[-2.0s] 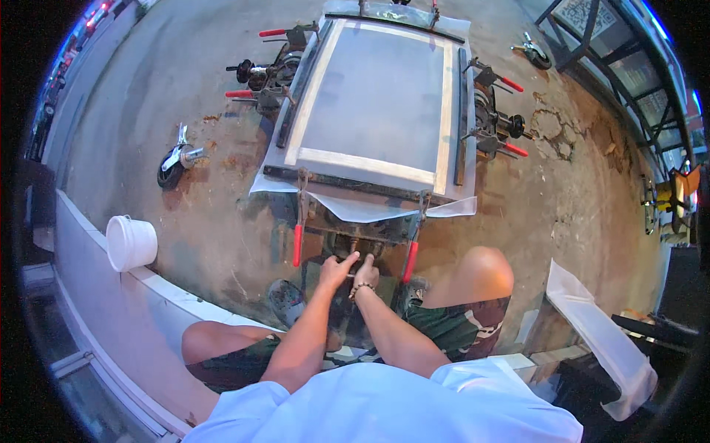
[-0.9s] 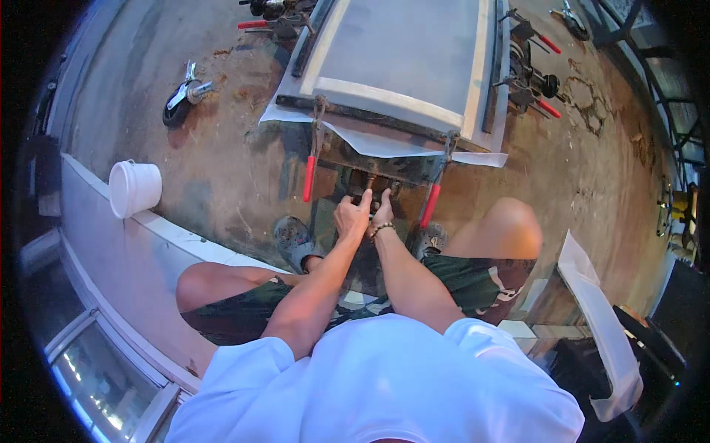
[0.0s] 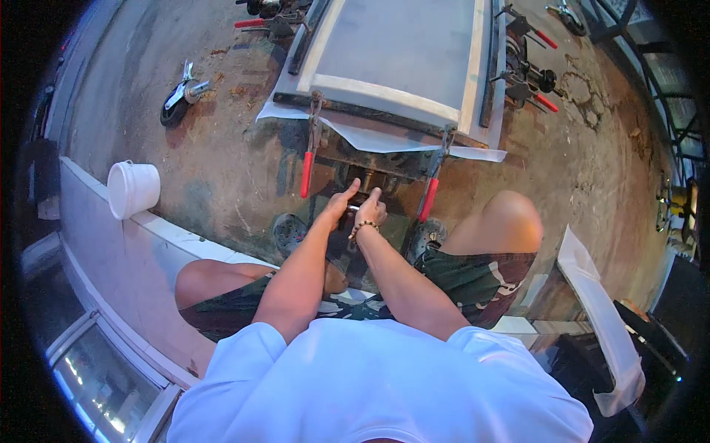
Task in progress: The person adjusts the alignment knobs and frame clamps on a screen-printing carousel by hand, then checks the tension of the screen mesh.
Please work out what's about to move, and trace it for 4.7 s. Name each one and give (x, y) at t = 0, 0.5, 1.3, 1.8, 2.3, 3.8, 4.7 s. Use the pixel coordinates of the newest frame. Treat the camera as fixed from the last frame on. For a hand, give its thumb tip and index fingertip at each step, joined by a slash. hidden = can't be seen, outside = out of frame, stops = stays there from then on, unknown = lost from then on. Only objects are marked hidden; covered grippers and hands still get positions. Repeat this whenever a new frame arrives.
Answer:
left hand: (355, 179)/(363, 198) (355, 181)/(355, 197) (354, 178)/(353, 189) (353, 179)/(364, 191) (353, 182)/(354, 194) (350, 182)/(358, 192) (355, 187)/(349, 196)

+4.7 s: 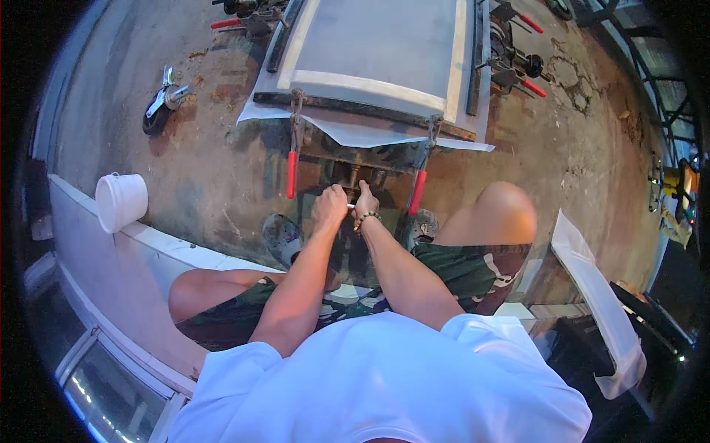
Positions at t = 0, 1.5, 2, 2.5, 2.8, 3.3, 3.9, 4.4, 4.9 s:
left hand: (338, 185)/(333, 194) (335, 181)/(338, 194) (334, 177)/(341, 192) (334, 180)/(342, 188) (335, 181)/(342, 190) (334, 189)/(337, 197) (340, 186)/(332, 188) (355, 82)/(349, 65) (359, 70)/(352, 52)
right hand: (366, 178)/(355, 197) (364, 182)/(356, 199) (365, 182)/(357, 200) (361, 182)/(358, 198) (369, 183)/(358, 199) (370, 181)/(358, 192) (362, 179)/(360, 197) (394, 79)/(389, 63) (395, 82)/(393, 61)

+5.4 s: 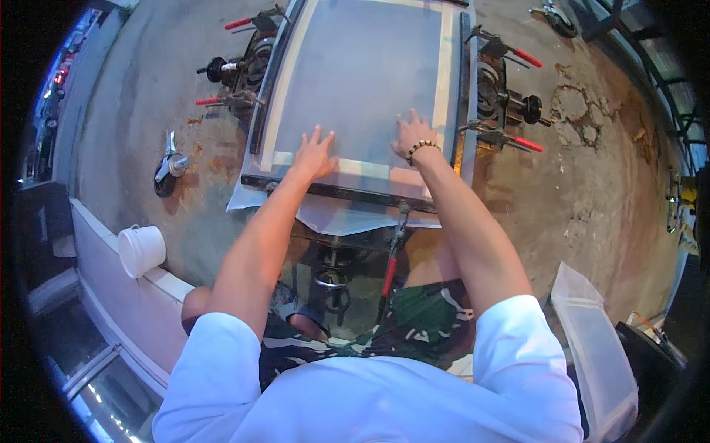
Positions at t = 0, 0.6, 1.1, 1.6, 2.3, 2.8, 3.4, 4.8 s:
left hand: (336, 160)/(334, 134) (402, 85)/(401, 61) (385, 44)/(381, 28) (348, 34)/(342, 18) (358, 100)/(365, 70) (299, 139)/(313, 110) (361, 102)/(373, 68) (160, 316)/(160, 317)
right hand: (398, 142)/(403, 114) (413, 143)/(424, 111) (412, 143)/(423, 112) (414, 146)/(426, 115) (413, 144)/(427, 113) (342, 164)/(359, 130) (391, 141)/(423, 113) (472, 410)/(470, 411)

